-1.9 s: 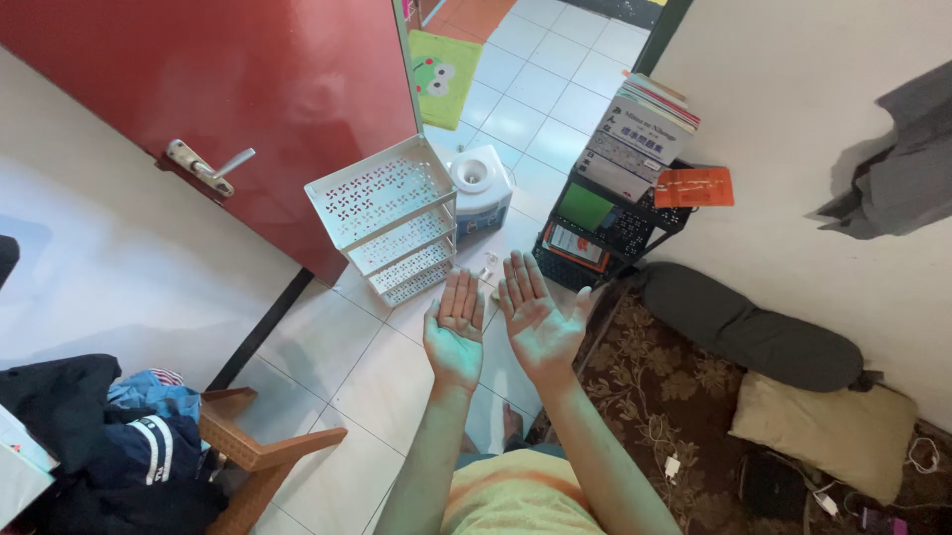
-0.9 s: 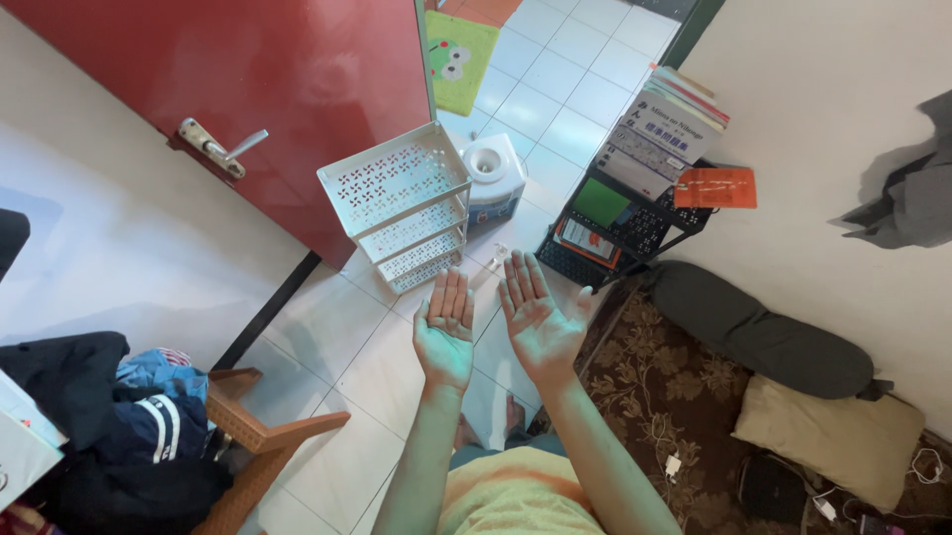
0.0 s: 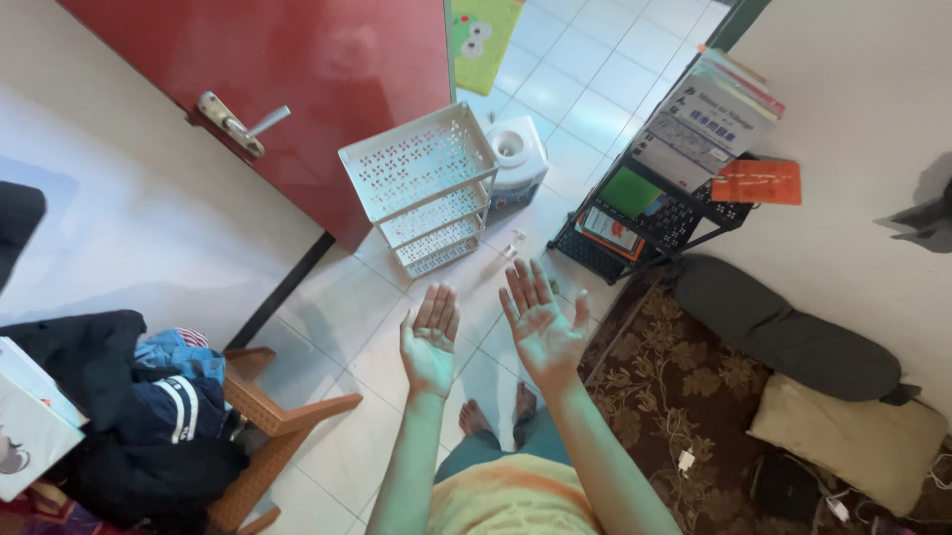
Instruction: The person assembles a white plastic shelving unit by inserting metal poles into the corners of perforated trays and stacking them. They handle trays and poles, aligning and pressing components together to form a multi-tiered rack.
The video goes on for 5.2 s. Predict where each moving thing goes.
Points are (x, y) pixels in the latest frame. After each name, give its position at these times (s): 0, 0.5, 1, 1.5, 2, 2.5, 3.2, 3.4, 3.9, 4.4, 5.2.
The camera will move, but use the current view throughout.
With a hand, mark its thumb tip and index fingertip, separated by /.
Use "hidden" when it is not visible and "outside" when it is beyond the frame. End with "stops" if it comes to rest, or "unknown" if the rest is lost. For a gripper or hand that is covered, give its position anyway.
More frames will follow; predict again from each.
white tiered plastic rack: (431, 213) (431, 213) (455, 255) (424, 290) (425, 304) (437, 307) (439, 293) (445, 304) (427, 326) stops
white perforated tray: (418, 163) (418, 163) (463, 192) (410, 215) (408, 239) (415, 241) (431, 213) (429, 244) (421, 265) (406, 264) (407, 262)
white metal pole: hidden hidden hidden (382, 283) (391, 308) (385, 301) (417, 301) (425, 301) (445, 296) (464, 291) hidden
left hand: (411, 310)/(435, 284) (411, 309)/(398, 296) (411, 257)/(416, 252) (462, 289)/(462, 279) (465, 258)/(455, 266) (455, 264)/(446, 277) (407, 272)/(404, 270) (434, 290)/(426, 283) (481, 289)/(470, 293) (464, 279)/(453, 291) (466, 290)/(454, 292)
right hand: (586, 289)/(533, 259) (483, 309)/(481, 290) (457, 276)/(474, 255) (464, 250)/(458, 244) (436, 278)/(452, 258) (440, 283)/(460, 286) (472, 256)/(471, 265) (491, 244)/(484, 247) (450, 310)/(469, 281) (443, 296)/(457, 303) (443, 305)/(448, 304)

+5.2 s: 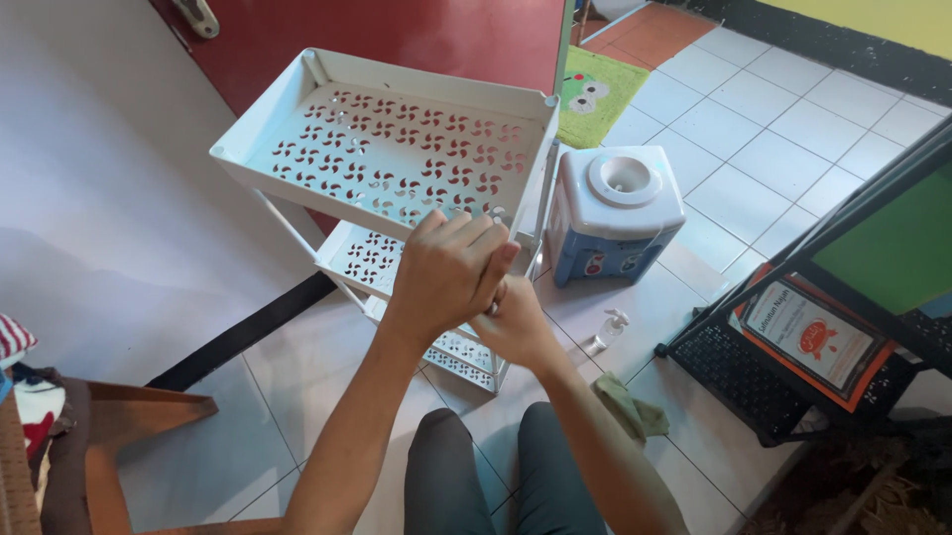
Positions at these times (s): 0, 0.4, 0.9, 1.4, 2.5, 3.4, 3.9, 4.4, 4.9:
white tiered plastic rack: (399, 267) (405, 268) (404, 266) (406, 272) (451, 263) (450, 277) (432, 285) (450, 272) (444, 276)
white perforated tray: (394, 149) (401, 148) (401, 144) (401, 158) (404, 155) (393, 170) (422, 157) (407, 163) (397, 134)
white metal pole: hidden hidden hidden hidden hidden (319, 266) (335, 264) (452, 313) (496, 258)
white metal pole: (286, 224) (309, 217) (303, 214) (277, 222) hidden (431, 323) (438, 317) (525, 257) (474, 215)
white metal pole: hidden hidden (496, 322) (492, 308) (529, 136) (542, 151) (547, 129) hidden hidden
left hand: (515, 241)/(489, 252) (516, 247)/(496, 247) (509, 243)/(495, 253) (459, 249)/(423, 203) (417, 304)/(385, 271) (458, 248)/(445, 245) (318, 266)/(346, 266) (437, 325)/(449, 308) (465, 261)/(436, 195)
right hand: (471, 306)/(480, 305) (510, 302)/(508, 283) (557, 155)/(539, 166) (467, 317)/(487, 295) (427, 332)/(430, 307) (414, 313)/(455, 333) (427, 299)/(467, 327) (572, 214)/(584, 208) (467, 288)/(480, 261)

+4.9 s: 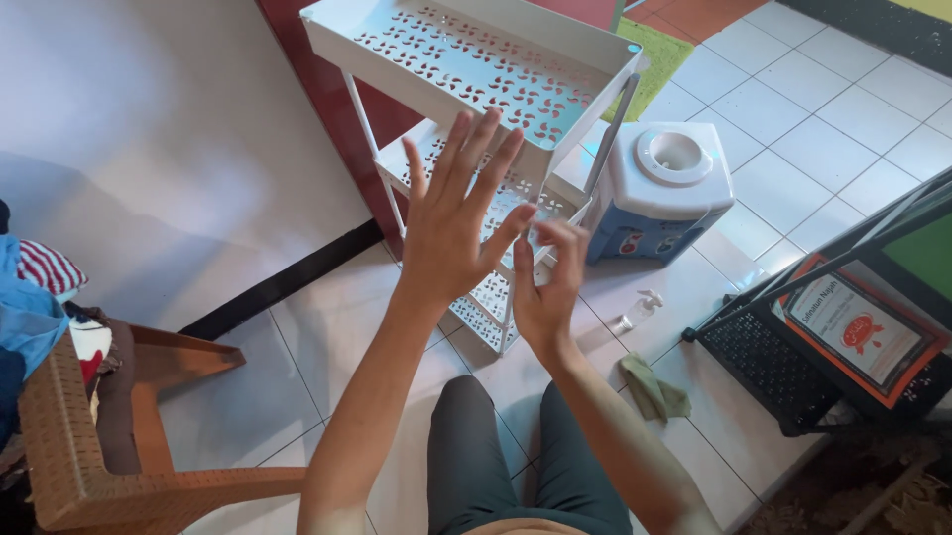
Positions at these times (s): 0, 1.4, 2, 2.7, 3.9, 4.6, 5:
white perforated tray: (479, 67) (430, 270) (380, 351) (348, 369) (775, 419) (740, 356) (740, 356)
left hand: (528, 206)/(510, 134) (374, 461)/(368, 438) (460, 496)/(445, 507) (362, 429)/(360, 421) (673, 463)/(699, 440) (623, 443)/(631, 410) (582, 335)/(574, 306)
right hand: (519, 239)/(535, 213) (525, 175)/(522, 213) (518, 332)/(499, 320) (422, 382)/(424, 360) (730, 500)/(742, 482) (714, 415)/(711, 422) (656, 382)/(652, 371)

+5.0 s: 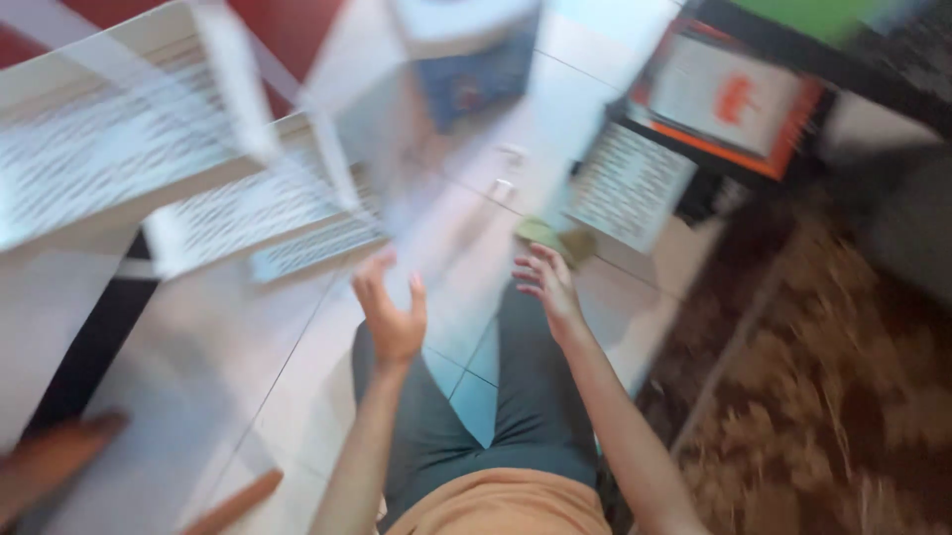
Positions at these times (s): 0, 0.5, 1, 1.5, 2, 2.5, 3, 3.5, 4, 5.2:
white tiered plastic rack: (238, 201) (221, 214) (219, 222) (233, 224) (228, 227) (191, 211) (238, 206) (238, 206) (238, 206) (205, 204)
white metal pole: (313, 207) (313, 207) (310, 117) (295, 142) (318, 137) (420, 128) (587, 225) (563, 170) (563, 170) hidden
left hand: (416, 276)/(387, 254) (258, 205)/(246, 180) (285, 232)/(287, 216) (311, 236)/(292, 213) (316, 241)/(295, 219) (318, 246)/(280, 206) (514, 334)/(504, 298) (494, 328)/(487, 297) (476, 322)/(467, 293) (329, 213)/(307, 227)
right hand: (537, 262)/(534, 249) (336, 249)/(329, 216) (291, 154)/(300, 180) (293, 193)/(305, 192) (295, 179)/(332, 197) (444, 193)/(436, 178) (581, 243)/(586, 234) (567, 196)/(575, 177) (551, 224)/(548, 208) (415, 211)/(421, 178)

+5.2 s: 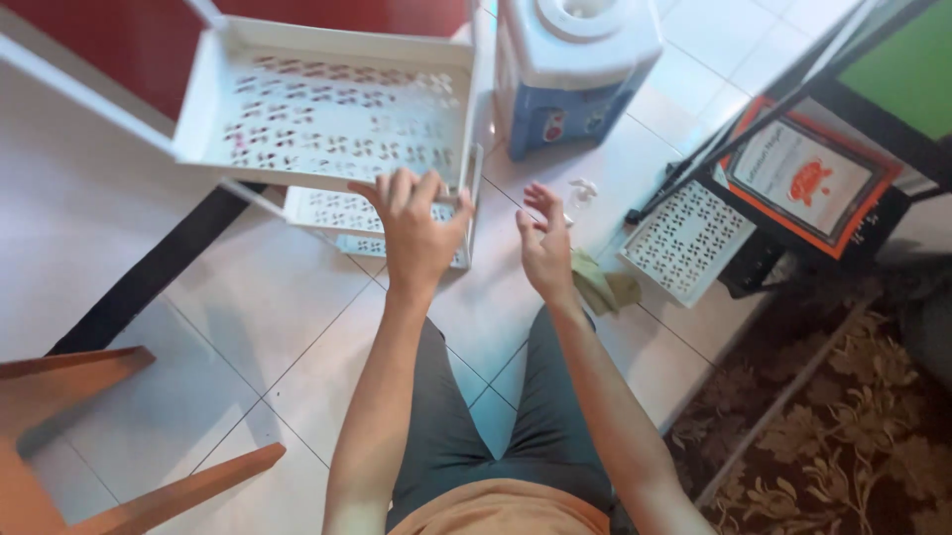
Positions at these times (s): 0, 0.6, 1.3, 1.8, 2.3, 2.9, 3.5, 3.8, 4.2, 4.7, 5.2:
white tiered plastic rack: (345, 156) (339, 175) (380, 172) (375, 153) (373, 184) (379, 161) (373, 168) (367, 145) (364, 172) (359, 184) (370, 171)
white metal pole: hidden (468, 131) (637, 101) (653, 243) (635, 204) (637, 207) (632, 204) hidden hidden hidden hidden
white metal pole: (204, 10) outside hidden hidden hidden hidden (396, 79) (434, 109) (492, 26) (520, 159) (499, 219)
left hand: (460, 192)/(438, 200) (413, 217)/(400, 194) (454, 235)/(446, 200) (460, 231)/(463, 186) (547, 337)/(556, 311) (474, 218)/(456, 230) (473, 223)/(443, 249) (411, 249)/(393, 231) (331, 283)/(331, 259) (422, 232)/(422, 204) (433, 222)/(434, 166)
right hand: (521, 212)/(534, 183) (452, 185)/(462, 195) (605, 176)/(585, 176) (634, 281)/(635, 274) (623, 232)/(637, 227) (612, 257)/(621, 239) (595, 247)/(619, 222) (536, 225)/(555, 186) (479, 93)/(503, 32) (484, 206)/(480, 215) (443, 228)/(486, 257)

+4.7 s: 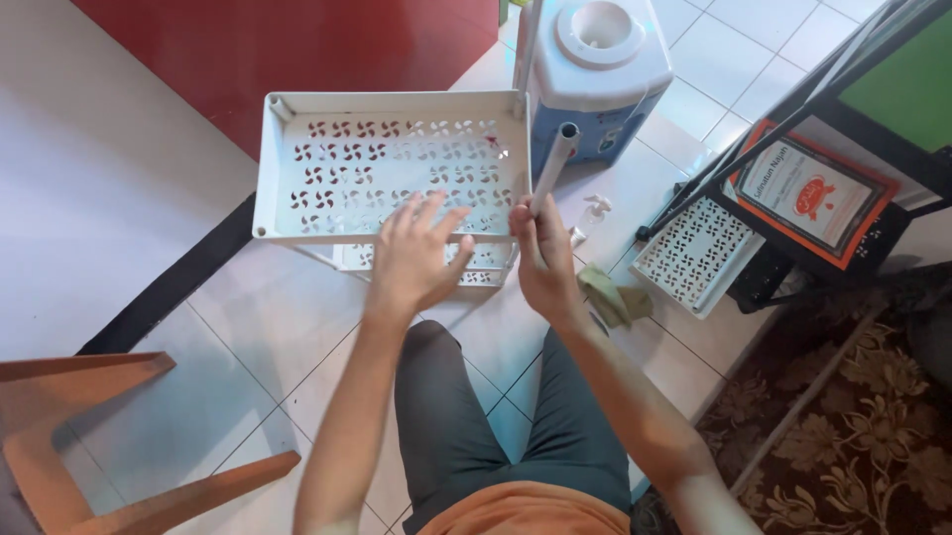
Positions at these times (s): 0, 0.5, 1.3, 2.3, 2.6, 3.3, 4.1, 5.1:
white tiered plastic rack: (405, 193) (412, 183) (421, 191) (426, 185) (425, 183) (424, 178) (424, 170) (413, 170)
white metal pole: (550, 175) (529, 229) (562, 160) (574, 137) (577, 131) (574, 131) (598, 118) (655, 262)
left hand: (459, 240)/(458, 215) (468, 231)/(470, 180) (488, 191)/(477, 157) (489, 190)/(479, 154) (491, 190)/(481, 150) (493, 189)/(483, 149) (494, 184)/(484, 140) (480, 179)/(484, 144)
right hand: (520, 215)/(515, 224) (482, 234)/(519, 263) (522, 182)/(522, 210) (523, 168)/(551, 202) (526, 178)/(562, 198) (537, 154)/(548, 198) (536, 139)/(542, 194) (638, 285)/(648, 274)

